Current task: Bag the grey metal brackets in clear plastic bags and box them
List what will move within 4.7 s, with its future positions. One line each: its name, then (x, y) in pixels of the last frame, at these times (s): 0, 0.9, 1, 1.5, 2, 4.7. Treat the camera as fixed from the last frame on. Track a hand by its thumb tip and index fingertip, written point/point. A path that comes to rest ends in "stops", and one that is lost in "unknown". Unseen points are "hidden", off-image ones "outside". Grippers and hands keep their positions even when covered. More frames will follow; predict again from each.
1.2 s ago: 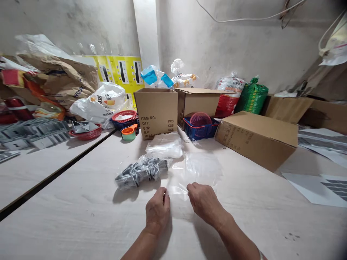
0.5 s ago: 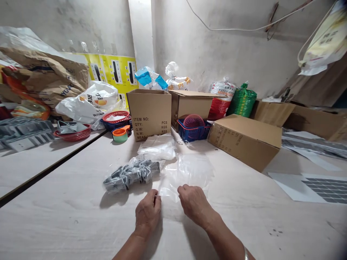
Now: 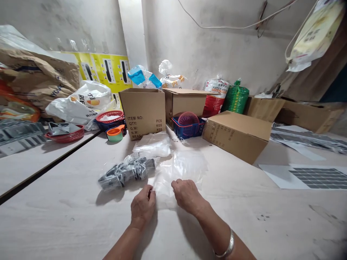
left hand: (152, 191)/(153, 192) (152, 191)/(153, 193) (152, 191)/(153, 191) (158, 181)/(159, 184) (158, 183)/(157, 178) (40, 213)/(53, 200)
right hand: (182, 191)/(177, 192) (179, 188)/(177, 191) (180, 186)/(176, 189) (184, 182)/(180, 184) (176, 185)/(176, 188) unknown

